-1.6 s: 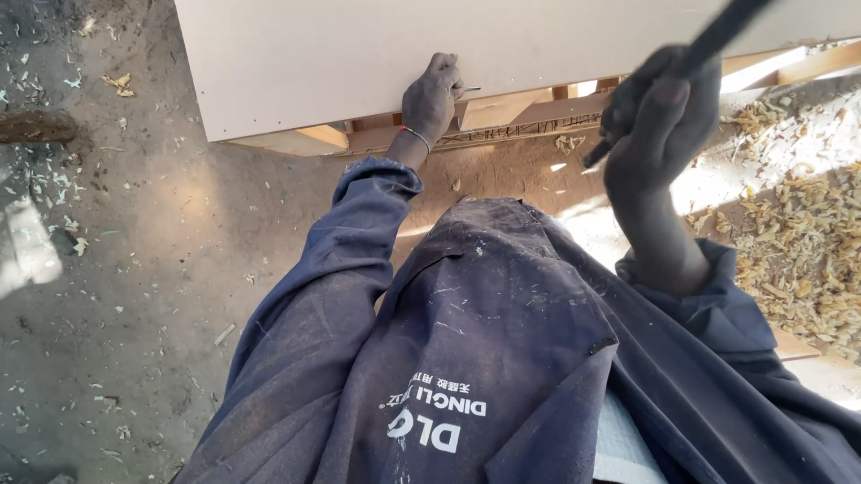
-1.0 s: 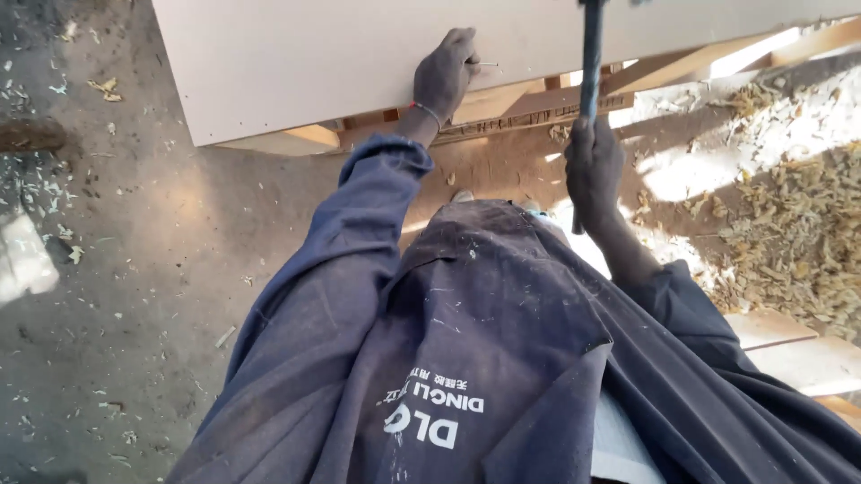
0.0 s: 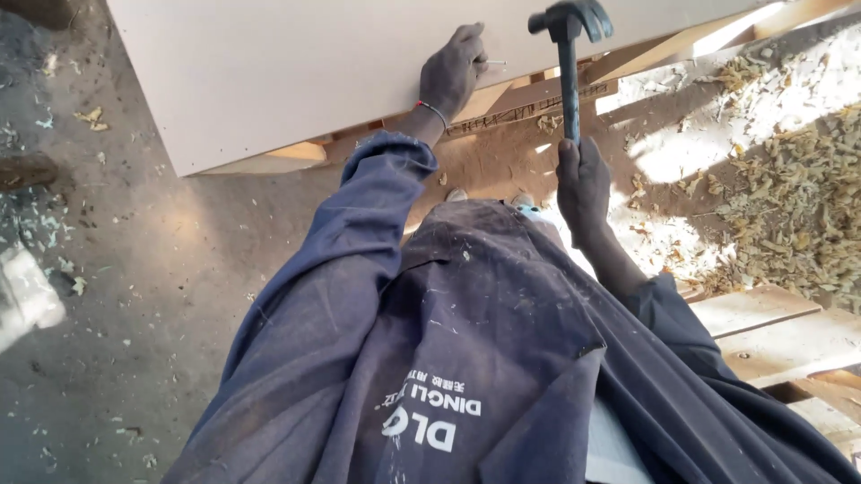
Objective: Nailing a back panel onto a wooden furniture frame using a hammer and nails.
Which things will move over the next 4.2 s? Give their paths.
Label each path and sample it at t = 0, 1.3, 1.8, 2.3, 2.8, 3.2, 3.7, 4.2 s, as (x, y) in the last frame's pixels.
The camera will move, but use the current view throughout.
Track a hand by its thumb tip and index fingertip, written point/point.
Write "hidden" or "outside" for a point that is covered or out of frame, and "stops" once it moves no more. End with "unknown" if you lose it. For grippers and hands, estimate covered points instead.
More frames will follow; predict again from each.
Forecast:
claw hammer: (569, 83) (592, 97) (681, 72) outside outside outside (802, 22) (844, 96)
bunch of metal nails: (491, 62) (553, 168) (625, 131) outside outside outside outside hidden
left hand: (480, 67)/(476, 69) (559, 170)/(562, 170) (641, 135)/(643, 127) outside outside outside outside (687, 61)/(653, 60)
right hand: (569, 141)/(563, 164) (573, 159)/(583, 161) (666, 130)/(672, 135) (853, 108)/outside outside outside (826, 74)/(819, 82) (857, 136)/(839, 155)

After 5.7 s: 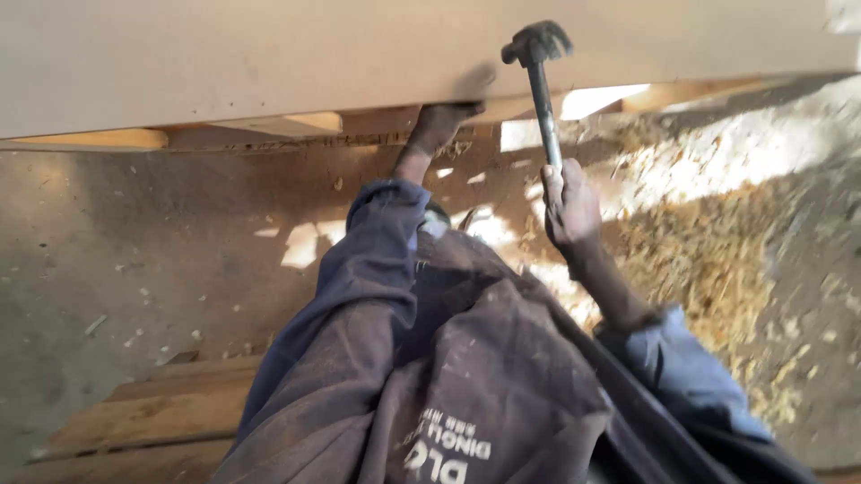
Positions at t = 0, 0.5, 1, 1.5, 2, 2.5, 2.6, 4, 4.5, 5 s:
claw hammer: (543, 110) (536, 113) (533, 107) (538, 122) (540, 132) (574, 171) (584, 167) (450, 185) (429, 131) (426, 133)
bunch of metal nails: hidden hidden hidden (475, 186) (513, 184) (534, 232) (540, 217) hidden hidden hidden
left hand: (494, 109)/(486, 89) (500, 110)/(483, 87) (496, 112)/(483, 87) (481, 184)/(472, 175) (505, 180)/(507, 179) (544, 234)/(540, 231) (543, 211)/(540, 212) (457, 32)/(456, 36) (458, 38)/(462, 33) (462, 43)/(466, 35)
right hand: (562, 167)/(555, 181) (546, 169)/(552, 179) (546, 176)/(555, 185) (544, 172)/(554, 182) (535, 182)/(542, 196) (555, 220)/(555, 223) (559, 217)/(559, 221) (419, 192)/(411, 187) (382, 150)/(372, 154) (384, 134)/(366, 135)

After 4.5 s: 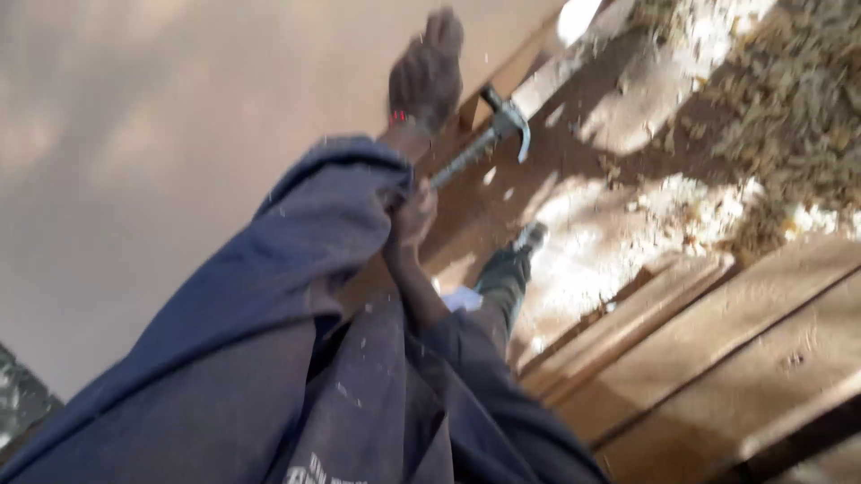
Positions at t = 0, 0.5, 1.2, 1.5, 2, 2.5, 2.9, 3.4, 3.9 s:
claw hammer: (471, 152) (475, 153) (716, 101) (728, 25) outside outside outside outside outside
bunch of metal nails: hidden hidden outside outside outside (532, 68) (576, 163) (602, 164) (599, 170)
left hand: (452, 44)/(452, 37) (457, 46)/(455, 37) outside outside outside (520, 25)/(514, 26) (559, 129)/(562, 127) (594, 123)/(592, 121) (578, 123)/(586, 120)
right hand: (441, 200)/(436, 209) (437, 183)/(422, 195) (694, 169)/(678, 190) (733, 101)/(726, 135) (736, 45)/(724, 74) outside/(849, 17) outside outside outside

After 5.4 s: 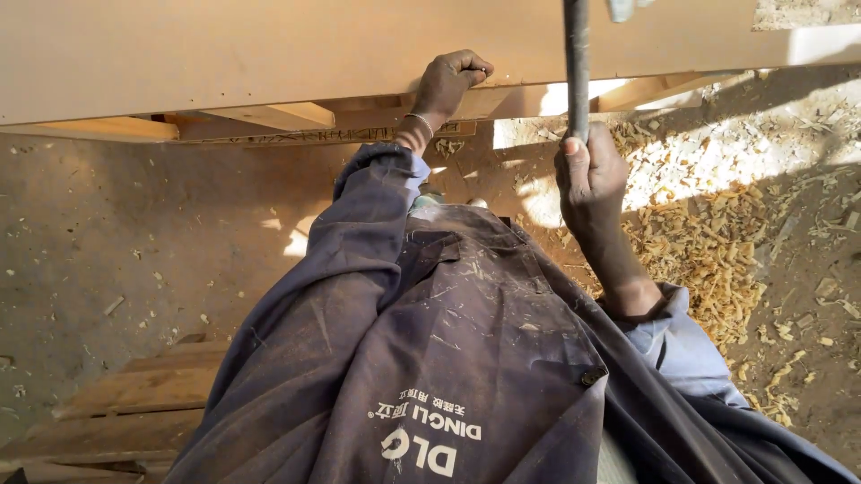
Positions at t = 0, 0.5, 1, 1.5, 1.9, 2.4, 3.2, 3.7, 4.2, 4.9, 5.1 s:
claw hammer: (577, 74) (577, 64) (574, 50) (555, 47) (514, 110) (515, 119) (554, 89) (544, 119) (544, 118) (560, 107) (578, 109)
bunch of metal nails: (479, 71) (467, 69) (416, 159) (420, 83) (460, 120) (504, 163) (464, 108) (525, 178) (521, 170) (511, 163) (468, 78)
left hand: (484, 71)/(491, 70) (469, 69)/(476, 60) (410, 135)/(417, 135) (419, 67)/(410, 65) (427, 67)/(422, 54) (496, 166)/(492, 160) (478, 115)/(479, 119) (540, 151)/(531, 185) (525, 153)/(527, 190) (493, 157)/(496, 153) (450, 81)/(449, 94)
right hand: (574, 141)/(565, 156) (574, 135)/(563, 152) (574, 113)/(568, 123) (564, 120)/(564, 113) (534, 148)/(540, 154) (518, 156)/(519, 170) (538, 142)/(539, 164) (526, 181)/(529, 191) (521, 172)/(527, 183) (538, 158)/(536, 170) (555, 167)/(552, 185)

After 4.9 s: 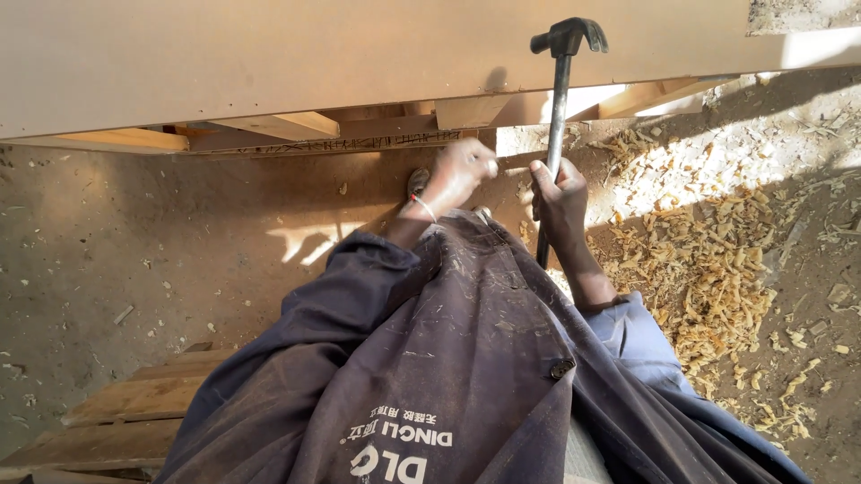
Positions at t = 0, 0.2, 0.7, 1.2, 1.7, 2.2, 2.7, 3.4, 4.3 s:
claw hammer: (558, 114) (576, 115) (659, 82) (546, 133) (667, 39) (528, 139) (605, 62) (575, 118) (584, 140)
bunch of metal nails: (511, 169) (468, 88) (468, 90) (447, 86) (439, 88) (428, 91) (441, 84) (488, 93) (498, 85)
left hand: (494, 164)/(497, 160) (451, 91)/(450, 104) (445, 78)/(447, 86) (421, 80)/(425, 86) (417, 79)/(417, 82) (405, 62)/(412, 74) (407, 81)/(417, 84) (466, 68)/(469, 64) (479, 67)/(481, 80)
right hand: (538, 164)/(536, 175) (554, 173)/(553, 190) (606, 144)/(590, 137) (542, 180)/(539, 199) (628, 80)/(596, 75) (527, 178)/(527, 198) (575, 119)/(552, 125) (566, 169)/(558, 191) (570, 184)/(563, 203)

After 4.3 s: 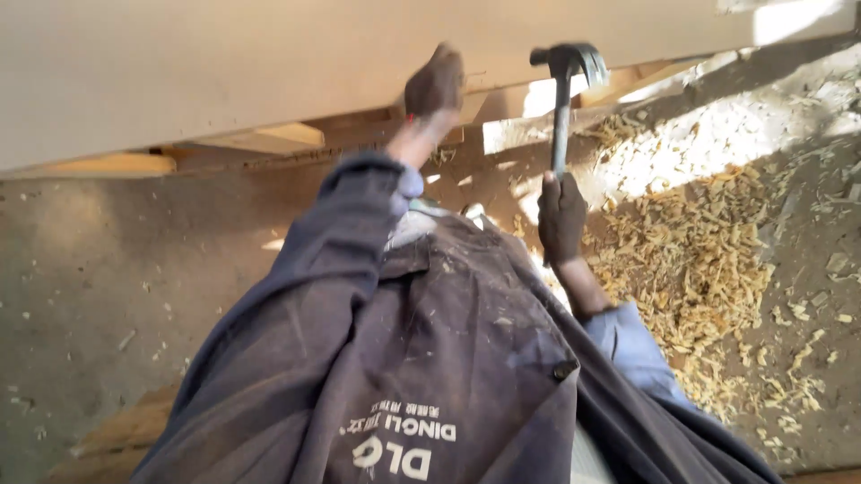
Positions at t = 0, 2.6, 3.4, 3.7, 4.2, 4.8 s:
claw hammer: (561, 124) hidden outside outside outside (583, 24)
wooden furniture frame with back panel: (350, 67) (241, 9) outside outside outside (260, 9)
left hand: (450, 58)/(453, 71) (156, 130)/(158, 122) (91, 183)/(76, 188) (95, 187)/(82, 194) (67, 119)/(46, 128) (425, 13)/outside

